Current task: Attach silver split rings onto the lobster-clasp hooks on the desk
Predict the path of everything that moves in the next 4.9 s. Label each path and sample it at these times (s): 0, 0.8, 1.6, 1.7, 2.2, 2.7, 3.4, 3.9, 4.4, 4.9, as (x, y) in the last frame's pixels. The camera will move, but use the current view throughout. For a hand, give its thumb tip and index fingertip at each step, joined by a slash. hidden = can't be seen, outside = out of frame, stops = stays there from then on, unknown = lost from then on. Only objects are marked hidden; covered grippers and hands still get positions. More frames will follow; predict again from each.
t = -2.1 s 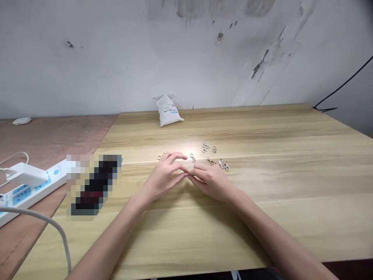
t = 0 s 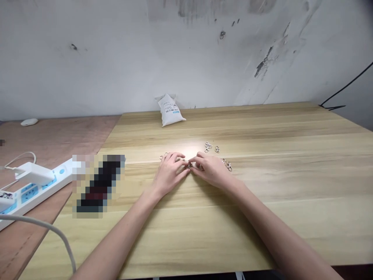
silver lobster clasp: (190, 165) (189, 171) (188, 165) (190, 166) (188, 165) (190, 163) (195, 165) (199, 167) stops
left hand: (189, 169)/(189, 166) (184, 170)/(186, 170) (186, 168)/(186, 167) (186, 168)/(187, 167) (186, 166)/(187, 169) (189, 165)/(187, 167) (172, 153)/(171, 156) (173, 161)/(176, 155) (171, 161)/(172, 158) (168, 158)/(169, 158)
right hand: (193, 167)/(189, 164) (192, 168)/(192, 170) (191, 165)/(191, 168) (192, 165)/(193, 168) (190, 167)/(189, 169) (193, 164)/(192, 166) (189, 167)/(190, 170) (216, 146)/(214, 145) (207, 150)/(205, 149) (207, 150)/(205, 152)

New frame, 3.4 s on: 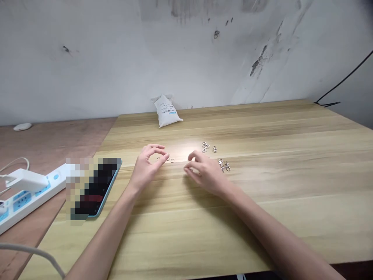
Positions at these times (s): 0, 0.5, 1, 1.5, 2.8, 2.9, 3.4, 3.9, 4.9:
silver lobster clasp: (204, 149) (204, 149) (204, 150) (203, 152) (176, 163) (177, 163) (179, 169) (183, 164) (184, 168)
left hand: (169, 155)/(168, 157) (171, 162)/(174, 157) (169, 163)/(170, 159) (165, 160)/(167, 160) (178, 161)/(179, 162) (177, 160)/(178, 162) (180, 163)/(180, 164) (181, 165)/(181, 163) (179, 166)/(183, 168)
right hand: (187, 169)/(188, 171) (214, 147)/(211, 146) (205, 151)/(203, 150) (205, 151)/(203, 153) (184, 173)/(174, 160) (185, 169)/(176, 159) (181, 167)/(181, 171) (183, 167)/(184, 175) (184, 168)/(185, 178)

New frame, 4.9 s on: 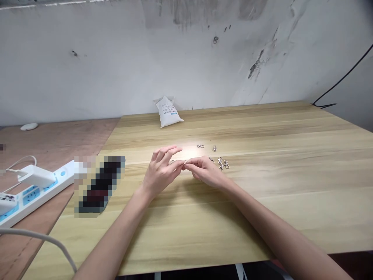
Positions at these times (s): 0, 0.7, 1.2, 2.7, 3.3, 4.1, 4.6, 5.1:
silver lobster clasp: (200, 146) (200, 146) (200, 146) (195, 154) (185, 160) (188, 165) (186, 164) (184, 163)
right hand: (185, 165)/(186, 174) (184, 159)/(182, 164) (188, 160)/(187, 162) (197, 152)/(198, 155) (187, 160)/(186, 162) (187, 159)/(186, 170) (187, 159)/(187, 170) (185, 163)/(186, 169)

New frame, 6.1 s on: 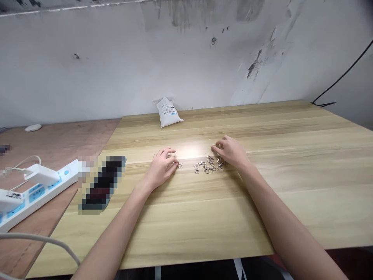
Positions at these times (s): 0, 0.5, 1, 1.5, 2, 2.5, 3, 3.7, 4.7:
silver lobster clasp: (213, 148) (203, 152) (186, 158) (183, 158) (185, 158) (184, 160) (184, 158) (184, 159) (188, 156)
left hand: (177, 163)/(179, 165) (175, 160)/(179, 160) (184, 161)/(186, 159) (182, 157)/(183, 160) (183, 158)/(186, 164) (183, 158)/(187, 164) (185, 158)/(184, 162) stops
right hand: (215, 145)/(217, 148) (202, 150)/(202, 151) (187, 155)/(186, 161) (183, 161)/(184, 166) (188, 155)/(188, 164) (185, 162)/(183, 162) (186, 159)/(185, 162) (186, 161)/(188, 165) (187, 156)/(189, 163)

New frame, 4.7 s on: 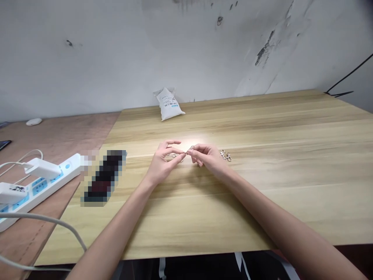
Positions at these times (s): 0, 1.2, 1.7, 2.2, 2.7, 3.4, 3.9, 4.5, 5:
silver lobster clasp: (189, 151) (186, 151) (187, 157) (197, 150) (196, 152) (197, 155) (197, 155) hidden hidden
left hand: (185, 155)/(186, 156) (183, 151)/(182, 153) (187, 160)/(187, 161) (178, 156)/(178, 157) (178, 157)/(179, 158) (163, 144)/(153, 162) (179, 153)/(182, 153) (185, 160)/(186, 160) (183, 159)/(184, 161)
right hand: (188, 151)/(190, 158) (186, 154)/(190, 162) (187, 155)/(194, 166) (198, 150)/(197, 152) (199, 151)/(199, 152) (203, 136)/(219, 153) (199, 142)/(205, 158) (195, 151)/(208, 163) (199, 154)/(200, 157)

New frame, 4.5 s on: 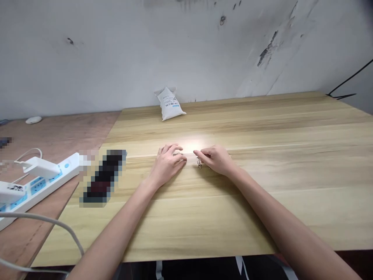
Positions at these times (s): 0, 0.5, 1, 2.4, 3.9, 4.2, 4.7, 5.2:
silver lobster clasp: (199, 163) (199, 163) (197, 162) (191, 154) (188, 153) (172, 172) (170, 174) (180, 160)
silver split ring: (185, 161) (186, 161) (191, 162) (188, 155) (187, 153) (186, 153) (181, 151) (180, 151)
left hand: (185, 160)/(186, 160) (183, 159)/(184, 162) (190, 163)/(190, 161) (185, 156)/(188, 156) (187, 156)/(189, 157) (186, 154)/(187, 157) (181, 152)/(180, 153) (180, 151)/(181, 151)
right hand: (195, 151)/(209, 163) (199, 154)/(201, 157) (198, 156)/(198, 158) (192, 154)/(191, 155) (190, 156)/(188, 159) (188, 157)/(188, 160) (178, 174)/(175, 173) (185, 159)/(186, 161)

